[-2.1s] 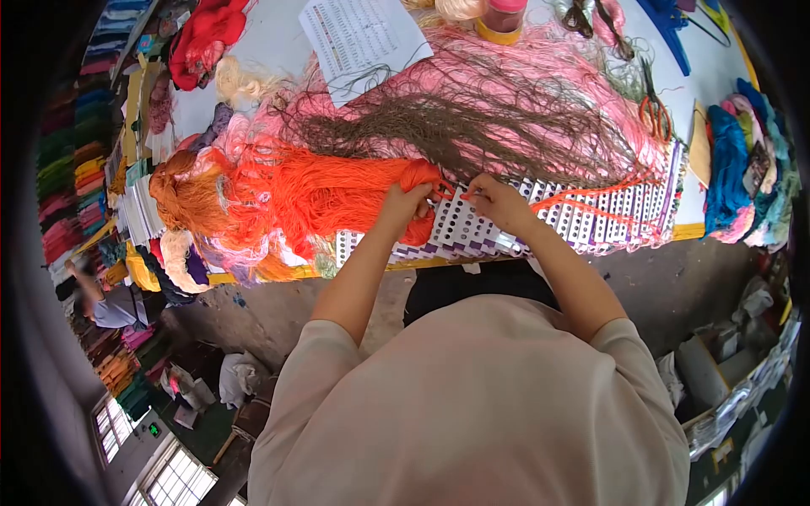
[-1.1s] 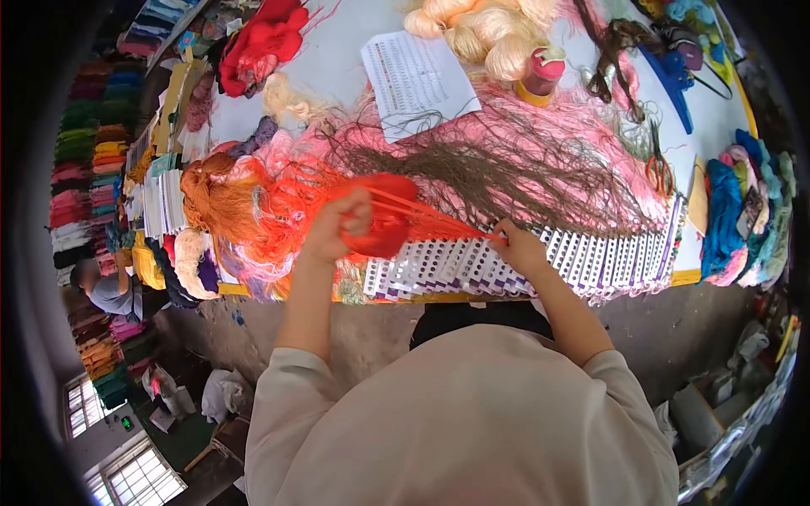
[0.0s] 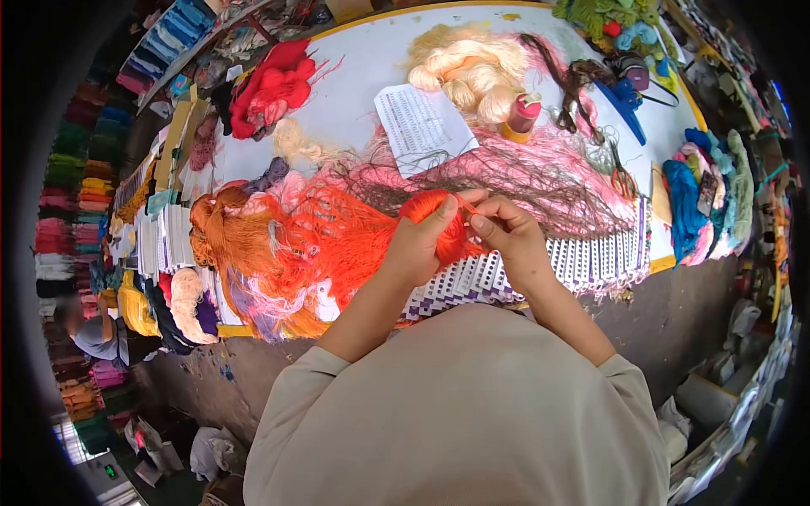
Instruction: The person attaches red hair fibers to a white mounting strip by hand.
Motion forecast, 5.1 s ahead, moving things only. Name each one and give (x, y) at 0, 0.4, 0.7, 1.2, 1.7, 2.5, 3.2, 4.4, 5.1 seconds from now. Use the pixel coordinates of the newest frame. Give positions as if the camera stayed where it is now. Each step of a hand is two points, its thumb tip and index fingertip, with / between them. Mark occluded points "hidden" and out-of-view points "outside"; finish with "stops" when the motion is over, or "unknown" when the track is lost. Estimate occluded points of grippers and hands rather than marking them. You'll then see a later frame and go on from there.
red-orange fiber bundle: (438, 223) (445, 222) (445, 225) (447, 228) (446, 222) (429, 215) (364, 233) (478, 239) (479, 240)
thin red fiber strand: hidden hidden hidden hidden hidden (490, 207) (611, 248) (572, 254) (568, 250)
left hand: (448, 195)/(479, 194) (464, 207)/(485, 197) (439, 192)/(483, 199) (460, 207)/(484, 200) (472, 217)/(484, 206) (449, 209)/(471, 209) (399, 216)/(412, 217) (492, 235)/(494, 239) (498, 248)/(495, 251)
right hand: (476, 221)/(474, 216) (478, 217)/(474, 217) (494, 210)/(487, 214) (486, 219)/(481, 219) (495, 216)/(488, 217) (511, 207)/(507, 209) (627, 230)/(626, 225) (518, 249)/(518, 246) (514, 256)/(516, 247)

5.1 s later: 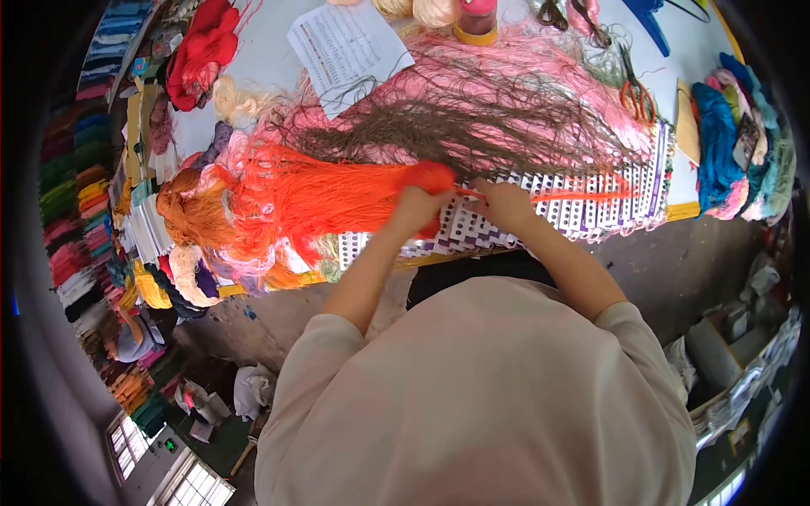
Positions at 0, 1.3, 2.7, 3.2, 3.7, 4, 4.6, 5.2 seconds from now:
red-orange fiber bundle: (423, 187) (270, 276) (277, 264) (273, 256) (272, 237) (278, 199) (425, 188) (443, 182)
thin red fiber strand: hidden hidden hidden hidden (395, 199) (552, 181) (572, 190) (579, 185)
left hand: (447, 196)/(446, 199) (257, 267)/(293, 232) (261, 253)/(307, 224) (284, 255)/(300, 235) (234, 205)/(241, 203) (201, 201)/(207, 194) (472, 194)/(468, 204) (483, 188)/(480, 198)
right hand: (469, 205)/(476, 190) (300, 273)/(299, 266) (309, 260)/(312, 257) (321, 247)/(318, 246) (536, 166)/(519, 168) (717, 206)/(711, 209) (484, 188)/(486, 186) (490, 182)/(494, 183)

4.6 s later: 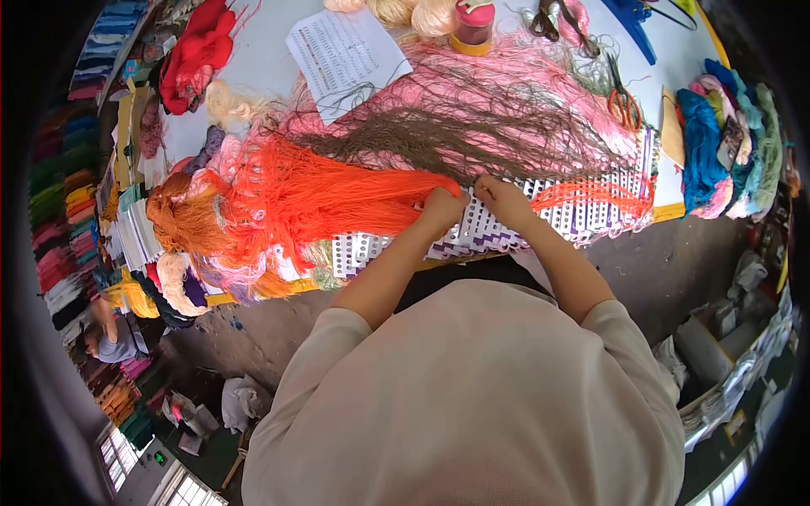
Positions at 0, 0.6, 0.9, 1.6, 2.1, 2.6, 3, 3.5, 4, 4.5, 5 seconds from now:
red-orange fiber bundle: (420, 194) (439, 187) (427, 188) (432, 190) (385, 185) (340, 194) (351, 231) (321, 268) (324, 280) (321, 288) (319, 298)
thin red fiber strand: (563, 194) (570, 189) (559, 206) (553, 201) (432, 181) hidden hidden hidden hidden hidden hidden
left hand: (466, 199)/(462, 209) (478, 193)/(475, 203) (445, 186)/(446, 198) (474, 199)/(483, 199) (369, 165)/(376, 172) (346, 174)/(371, 168) (348, 217)/(396, 184) (302, 253)/(350, 224) (335, 280)/(368, 261) (316, 271)/(353, 263) (322, 294)/(355, 278)
right hand: (479, 193)/(480, 192) (485, 188)/(488, 188) (484, 191)/(487, 189) (477, 196)/(478, 193) (479, 202)/(485, 187) (469, 205)/(477, 190) (390, 228)/(392, 217) (371, 257)/(370, 257) (354, 283)/(353, 278) (369, 285)/(367, 282) (356, 300)/(355, 294)

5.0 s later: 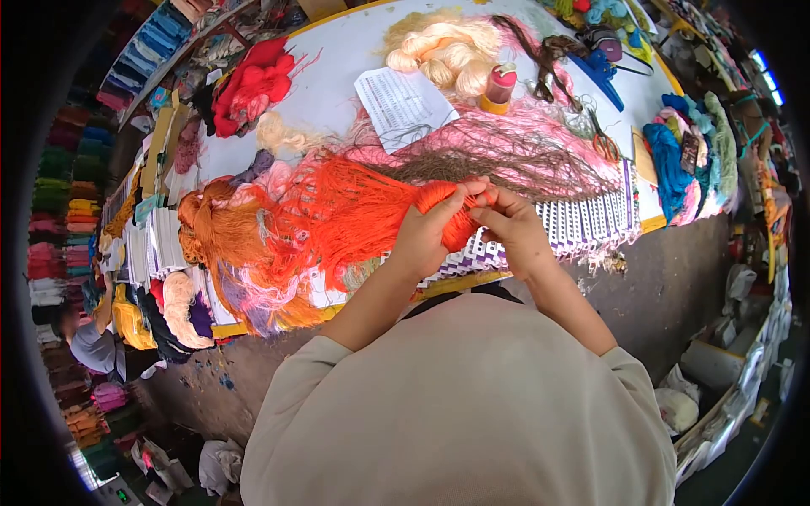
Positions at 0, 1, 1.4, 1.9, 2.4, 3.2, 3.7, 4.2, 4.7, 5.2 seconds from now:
red-orange fiber bundle: (445, 211) (418, 194) (340, 192) (480, 203) (490, 205) (495, 199) (493, 201) (494, 202) (485, 203) (497, 193)
thin red fiber strand: hidden (503, 176) (601, 211) (603, 190) (589, 197) (590, 196) (589, 196) (590, 196) (584, 203) (584, 200)
left hand: (459, 194)/(482, 188) (416, 172)/(427, 175) (272, 183)/(271, 187) (498, 201)/(502, 207) (517, 207)/(519, 212) (521, 204)/(521, 208) (517, 203)/(519, 210) (519, 204)/(520, 212) (494, 196)/(497, 205) (521, 198)/(528, 201)
right hand: (477, 210)/(476, 207) (553, 170)/(550, 175) (694, 197)/(688, 204) (548, 193)/(546, 192) (529, 201)/(528, 200) (526, 200)/(527, 199) (529, 198)/(527, 202) (530, 197)/(527, 201) (529, 201)/(525, 205) (526, 204)/(523, 206)

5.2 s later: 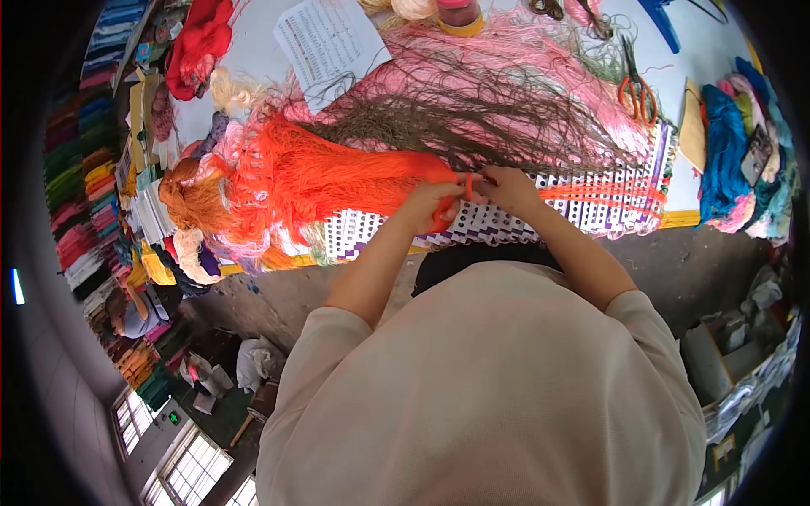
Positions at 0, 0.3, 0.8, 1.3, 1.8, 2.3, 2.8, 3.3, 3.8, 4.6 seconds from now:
red-orange fiber bundle: (425, 178) (435, 181) (297, 185) (266, 270) (268, 277) (274, 272) (276, 271) (279, 244) (262, 194) (436, 181)
thin red fiber strand: (567, 192) (566, 194) (412, 182) hidden hidden hidden hidden hidden hidden hidden
thin red fiber strand: hidden hidden hidden hidden hidden hidden hidden (346, 238) (636, 220) (583, 200)
left hand: (461, 186)/(474, 187) (467, 196)/(465, 194) (250, 173)/(261, 166) (233, 257)/(287, 207) (248, 271)/(295, 246) (254, 269)/(301, 240) (279, 269)/(298, 249) (268, 216)/(282, 214) (255, 193)/(265, 180) (480, 185)/(478, 192)
right hand: (477, 184)/(480, 180) (472, 192)/(478, 184) (472, 196)/(477, 179) (356, 252)/(355, 240) (301, 280)/(300, 274) (303, 269)/(304, 264) (313, 269)/(312, 267) (405, 252)/(411, 242) (725, 242)/(724, 234) (490, 181)/(494, 177)

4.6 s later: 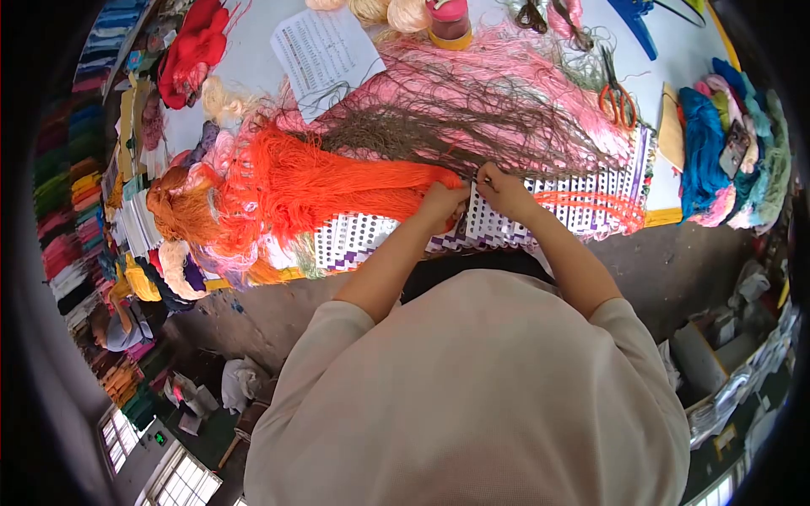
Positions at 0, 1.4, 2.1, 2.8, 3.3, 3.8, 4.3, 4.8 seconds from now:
red-orange fiber bundle: (428, 187) (417, 189) (371, 190) (345, 236) (338, 255) (328, 272) (324, 286) (338, 273)
thin red fiber strand: (570, 200) (549, 207) hidden hidden hidden hidden hidden hidden
left hand: (471, 190)/(469, 197) (427, 183)/(427, 189) (372, 172)/(404, 153) (349, 219)/(383, 207) (310, 232)/(372, 220) (309, 264)/(372, 235) (318, 281)/(360, 256) (348, 264)/(368, 255)
right hand: (481, 186)/(484, 182) (475, 201)/(481, 185) (443, 186)/(443, 177) (394, 235)/(389, 227) (404, 240)/(396, 236) (372, 263)/(369, 258) (356, 284)/(354, 279) (381, 278)/(376, 276)

